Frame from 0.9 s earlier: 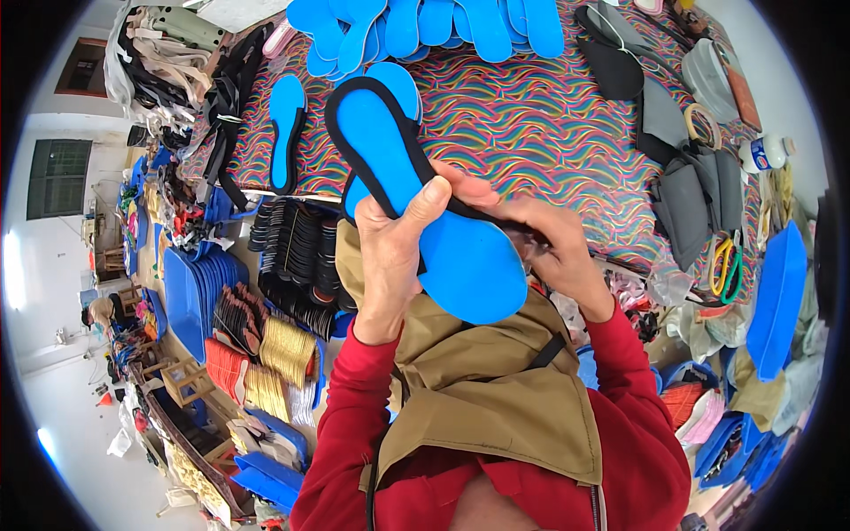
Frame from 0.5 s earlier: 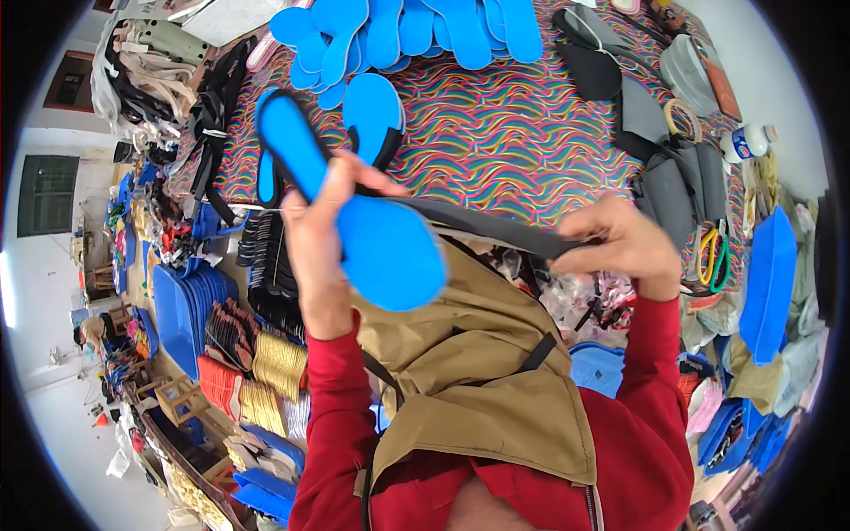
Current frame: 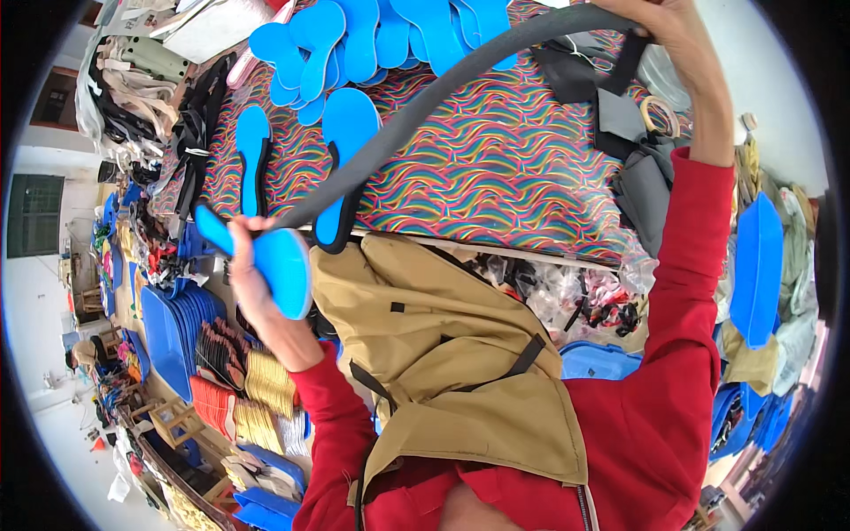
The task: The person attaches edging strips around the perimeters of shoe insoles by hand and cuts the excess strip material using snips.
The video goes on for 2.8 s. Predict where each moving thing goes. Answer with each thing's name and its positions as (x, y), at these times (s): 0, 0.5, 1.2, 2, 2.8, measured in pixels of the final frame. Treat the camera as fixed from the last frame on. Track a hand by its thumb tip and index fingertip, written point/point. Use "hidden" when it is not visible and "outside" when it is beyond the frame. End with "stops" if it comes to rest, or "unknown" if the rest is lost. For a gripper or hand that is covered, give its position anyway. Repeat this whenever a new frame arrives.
blue insole with black edging: (263, 259) (389, 244) (400, 253) (434, 241) (444, 266)
long dark grey edging strip: (432, 97) (473, 141) (462, 146) (496, 122) (496, 122)
small metal snips: hidden hidden (455, 220) (472, 206) (479, 155)
left hand: (232, 226)/(251, 222) (355, 203)/(368, 199) (379, 215)/(392, 210) (443, 221)/(451, 221) (428, 232)/(478, 248)
right hand: outside/(604, 6) (482, 226)/(455, 245) (463, 216)/(457, 228) (437, 221)/(458, 232) (469, 164)/(447, 177)

